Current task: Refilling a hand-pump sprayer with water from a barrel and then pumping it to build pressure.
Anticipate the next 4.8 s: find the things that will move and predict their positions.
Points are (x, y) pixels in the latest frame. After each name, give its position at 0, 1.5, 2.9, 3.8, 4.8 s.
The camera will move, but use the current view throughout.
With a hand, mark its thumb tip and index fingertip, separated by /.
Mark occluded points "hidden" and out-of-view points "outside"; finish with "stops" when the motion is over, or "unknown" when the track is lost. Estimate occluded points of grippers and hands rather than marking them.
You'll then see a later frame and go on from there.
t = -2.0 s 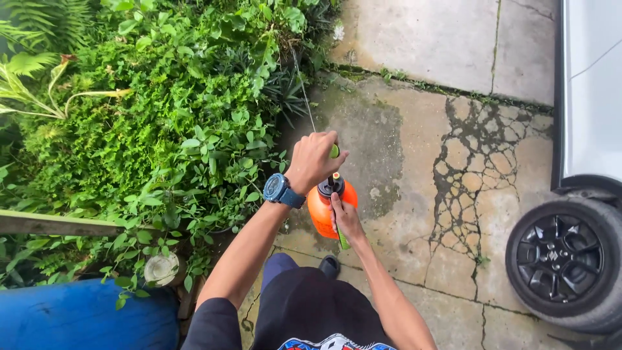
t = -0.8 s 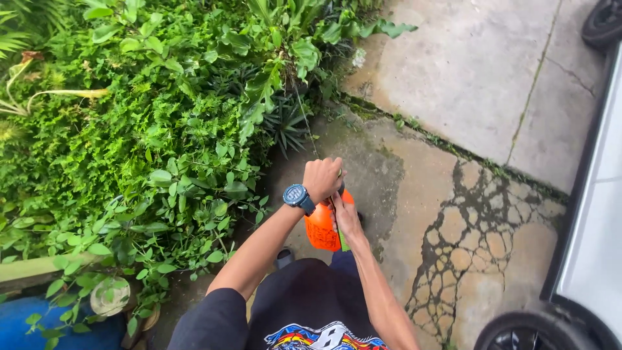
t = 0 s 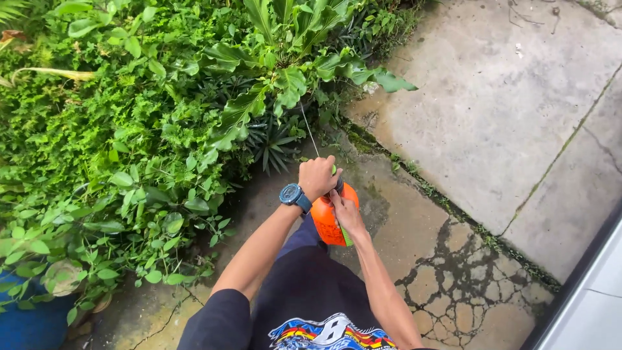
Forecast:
orange hand-pump sprayer: (333, 206) (383, 104) (385, 105) (373, 134) (414, 110)
left hand: (340, 172)/(329, 166) (368, 45)/(352, 54) (380, 67)/(370, 67) (359, 106)/(349, 109) (415, 78)/(403, 77)
right hand: (333, 190)/(329, 208) (371, 112)/(379, 127) (381, 89)/(381, 112) (365, 126)/(372, 143) (411, 100)/(408, 120)

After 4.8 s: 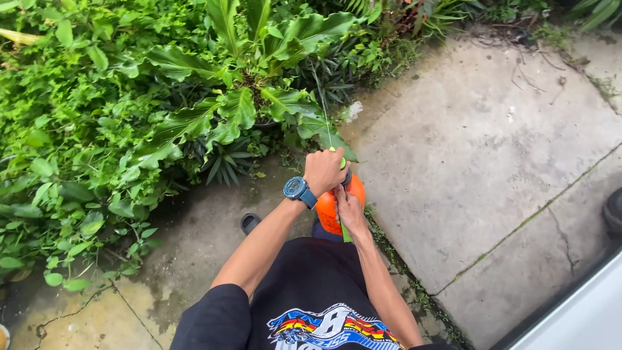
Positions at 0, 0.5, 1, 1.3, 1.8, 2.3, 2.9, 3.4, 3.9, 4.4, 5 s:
orange hand-pump sprayer: (338, 197) (292, 201) (223, 235) (214, 229) (226, 219) (209, 202) (230, 204) (206, 265) (191, 275) (280, 268) (391, 262)
left hand: (347, 165)/(337, 159) (287, 172)/(275, 170) (206, 205)/(197, 206) (203, 198)/(193, 197) (222, 187)/(213, 184) (199, 172)/(190, 167) (209, 182)/(198, 184) (170, 261)/(165, 269) (173, 255)/(165, 256) (283, 244)/(273, 237) (400, 239)/(390, 231)
right hand: (339, 185)/(332, 203) (286, 193)/(293, 212) (218, 223)/(229, 237) (212, 216)/(221, 233) (226, 206)/(232, 223) (215, 187)/(220, 207) (224, 197)/(238, 211) (206, 255)/(225, 259) (189, 267)/(204, 278) (281, 258)/(281, 274) (392, 252)/(382, 267)

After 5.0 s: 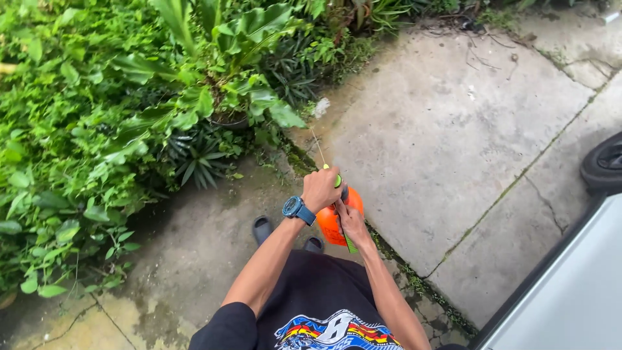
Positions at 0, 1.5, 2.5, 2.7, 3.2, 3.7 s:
orange hand-pump sprayer: (338, 209) (404, 116) (415, 111) (414, 100) (424, 62) (418, 48)
left hand: (343, 184)/(334, 178) (406, 92)/(393, 91) (412, 87)/(399, 82) (414, 76)/(401, 72) (428, 45)/(419, 35) (418, 23)/(408, 20)
right hand: (338, 198)/(333, 217) (405, 105)/(404, 126) (415, 97)/(413, 120) (418, 82)/(413, 106) (427, 55)/(419, 77) (425, 28)/(423, 52)

